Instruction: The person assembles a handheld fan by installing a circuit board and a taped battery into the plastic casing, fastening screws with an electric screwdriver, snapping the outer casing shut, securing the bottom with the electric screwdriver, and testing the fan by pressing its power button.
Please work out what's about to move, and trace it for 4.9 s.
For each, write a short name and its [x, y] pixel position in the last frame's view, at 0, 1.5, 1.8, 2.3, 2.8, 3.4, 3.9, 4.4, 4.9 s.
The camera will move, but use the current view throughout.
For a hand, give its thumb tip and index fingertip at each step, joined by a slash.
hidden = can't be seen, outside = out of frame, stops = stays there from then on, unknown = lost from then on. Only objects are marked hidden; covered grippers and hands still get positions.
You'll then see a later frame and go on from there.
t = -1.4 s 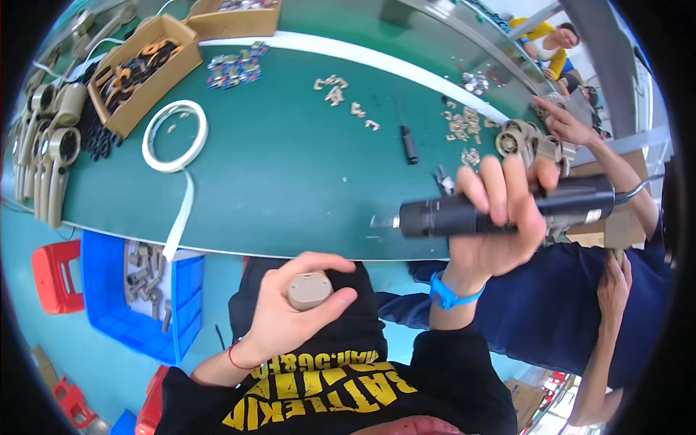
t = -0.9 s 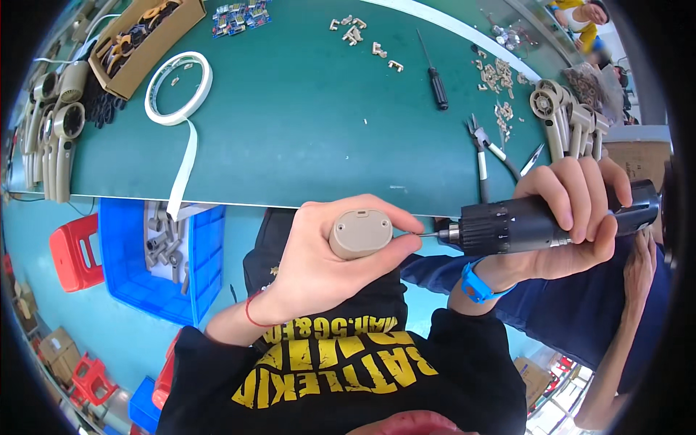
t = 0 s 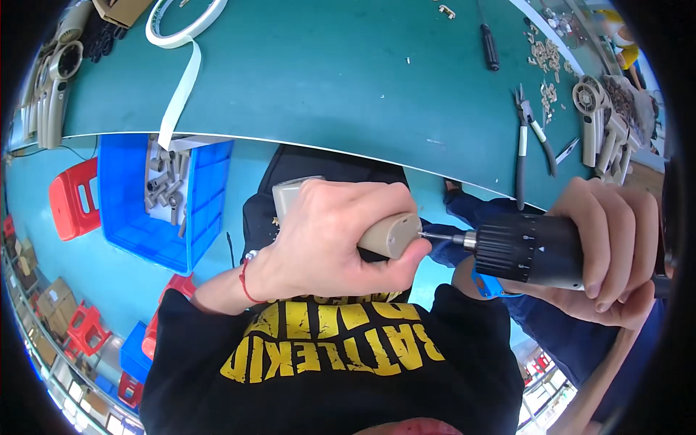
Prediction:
black electric screwdriver: [555, 252] [547, 294] [542, 287] [537, 304] [534, 307] [534, 305] [540, 113] [551, 163] [560, 237]
beige handheld fan: [348, 223] [345, 237] [344, 237] [336, 240] [333, 241] [337, 243] [339, 229] [342, 205] [357, 218]
left hand: [411, 248]/[400, 227] [411, 265]/[400, 253] [412, 262]/[401, 251] [405, 269]/[394, 254] [402, 271]/[395, 256] [404, 272]/[394, 258] [393, 234]/[374, 244] [406, 200]/[399, 156] [417, 212]/[425, 191]
right hand: [644, 299]/[639, 275] [610, 367]/[621, 343] [593, 394]/[609, 368] [593, 396]/[607, 378] [589, 405]/[596, 389] [583, 396]/[598, 377] [604, 130]/[638, 119] [641, 211]/[658, 198] [624, 319]/[646, 286]

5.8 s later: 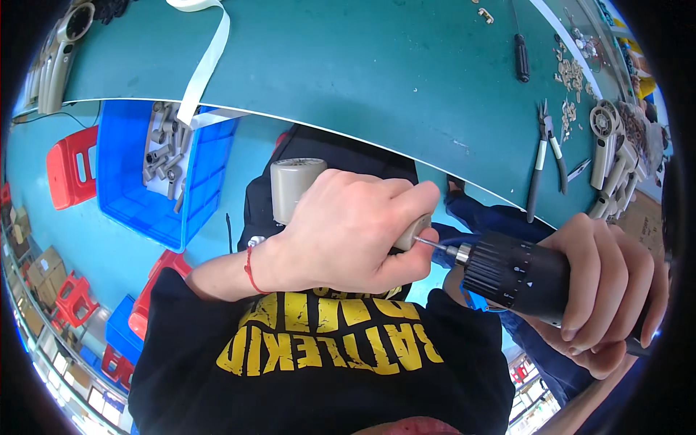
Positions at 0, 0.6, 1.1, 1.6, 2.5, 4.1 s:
black electric screwdriver: [549, 285] [548, 290] [613, 185] [563, 174] stops
beige handheld fan: [346, 213] [347, 222] [346, 252] [414, 110] hidden hidden
left hand: [411, 237]/[405, 224] [407, 251]/[404, 238] [375, 204]/[359, 248] [154, 280]/[201, 286] [447, 189]/[470, 191] [146, 248]/[128, 233]
right hand: [619, 366]/[637, 329] [597, 363]/[610, 340] [627, 187]/[627, 120] [502, 244]/[466, 123] [617, 368]/[653, 285] [607, 147]/[617, 149]

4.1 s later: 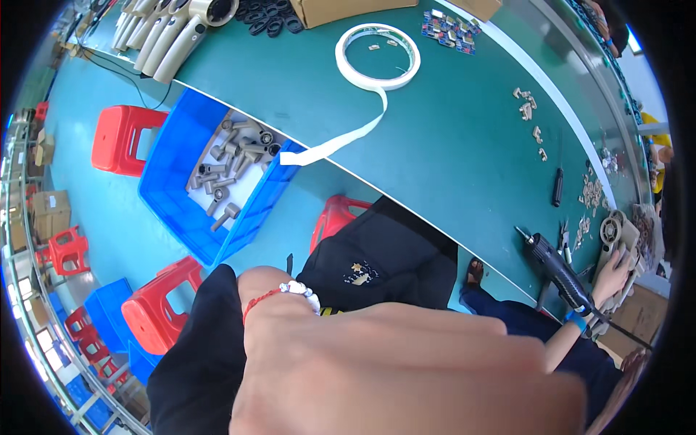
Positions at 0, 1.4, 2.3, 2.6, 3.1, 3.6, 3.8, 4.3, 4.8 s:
beige handheld fan: [618, 256] [509, 205] [513, 216] [514, 212] [514, 215] [490, 252] [474, 249] [464, 229] [466, 231]
left hand: [370, 282]/[373, 270] [489, 214]/[486, 208] [495, 222]/[491, 217] [494, 216]/[488, 214] [491, 234]/[489, 209] [451, 323]/[528, 155] [450, 319]/[498, 154] [444, 286]/[484, 144] [473, 254]/[462, 142]
right hand: [618, 255]/[628, 256] [512, 259]/[531, 227] [502, 237]/[504, 199] [503, 234]/[500, 196] [506, 239]/[500, 188] [474, 283]/[467, 228] [459, 276]/[451, 229] [457, 254]/[441, 212] [455, 277]/[443, 226]

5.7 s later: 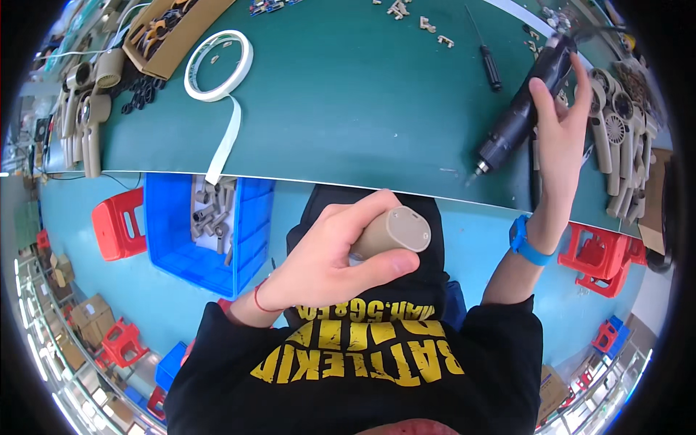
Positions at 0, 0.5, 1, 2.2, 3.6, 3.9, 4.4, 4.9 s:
black electric screwdriver: [526, 107] [548, 208] [530, 225] [541, 202] [560, 166] [558, 171] [560, 162] [580, 155]
beige handheld fan: [375, 239] [364, 237] [358, 245] [356, 233] [384, 213] [384, 216] [381, 207] [384, 185]
left hand: [412, 267]/[404, 238] [411, 261]/[397, 238] [412, 268]/[392, 248] [406, 258]/[387, 243] [442, 226]/[435, 199] [441, 227]/[432, 203] [436, 220]/[426, 186] [428, 98]/[423, 106]
right hand: [533, 73]/[561, 60] [654, 180]/[630, 114] [640, 226]/[631, 160] [639, 203]/[627, 188] [658, 165]/[643, 129] [657, 168]/[638, 135] [656, 168]/[636, 130] [638, 237]/[624, 113]

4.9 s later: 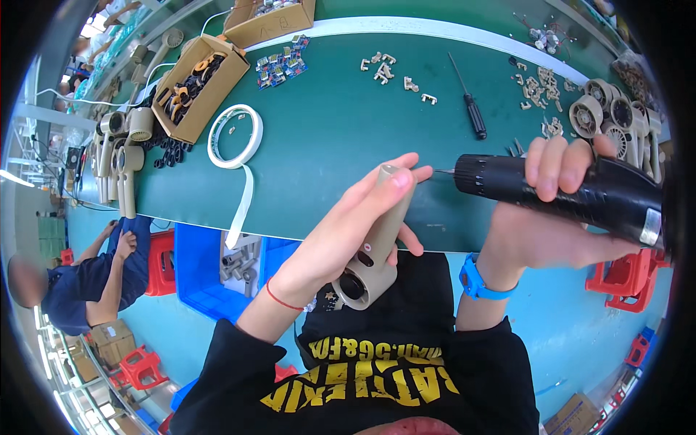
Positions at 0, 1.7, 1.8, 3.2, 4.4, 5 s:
black electric screwdriver: [560, 190] [534, 257] [537, 252] [588, 129] [550, 133] [550, 133]
beige handheld fan: [375, 241] [354, 275] [353, 273] [352, 195] [357, 207] [361, 211]
beige fan handle cover: hidden hidden hidden hidden [391, 210] [482, 190]
left hand: [402, 166]/[414, 164] [426, 298]/[413, 272] [426, 292]/[416, 264] [431, 252]/[413, 205] [344, 223]/[345, 185] [339, 229]/[337, 186]
right hand: [635, 260]/[602, 132] [640, 212]/[623, 213] [643, 203]/[624, 201] [592, 204]/[601, 169] [372, 239]/[387, 198] [465, 209]/[477, 168]

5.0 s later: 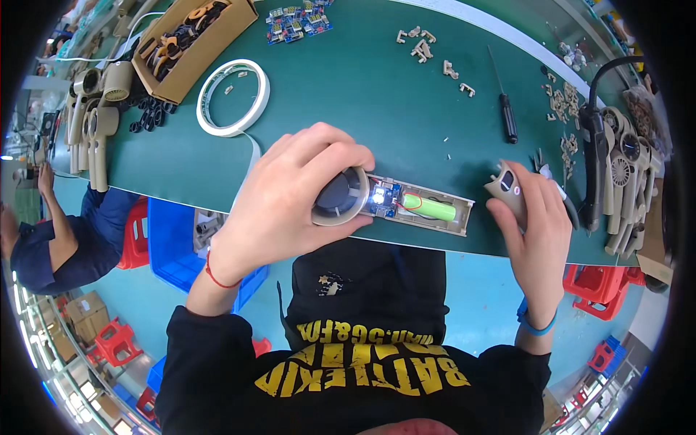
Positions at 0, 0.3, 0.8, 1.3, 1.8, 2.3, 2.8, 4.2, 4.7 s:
black electric screwdriver: [593, 163] [593, 163] [593, 163] [593, 163] [593, 163] [602, 164] [584, 217] [461, 202] [593, 196]
beige handheld fan: [383, 199] [387, 195] [384, 191] [384, 192] [399, 203] [406, 200] stops
left hand: [353, 215]/[362, 168] [365, 215]/[368, 166] [356, 209]/[374, 170] [355, 212]/[371, 173] [369, 217]/[388, 180] [379, 212]/[395, 179] [381, 207]/[395, 175] [385, 205]/[393, 174] [387, 222]/[403, 168]
right hand: [485, 208]/[505, 171] [504, 195]/[520, 162] [595, 173]/[621, 156] [539, 173]/[544, 152] [550, 173]/[553, 154] [606, 149]/[605, 134] unknown

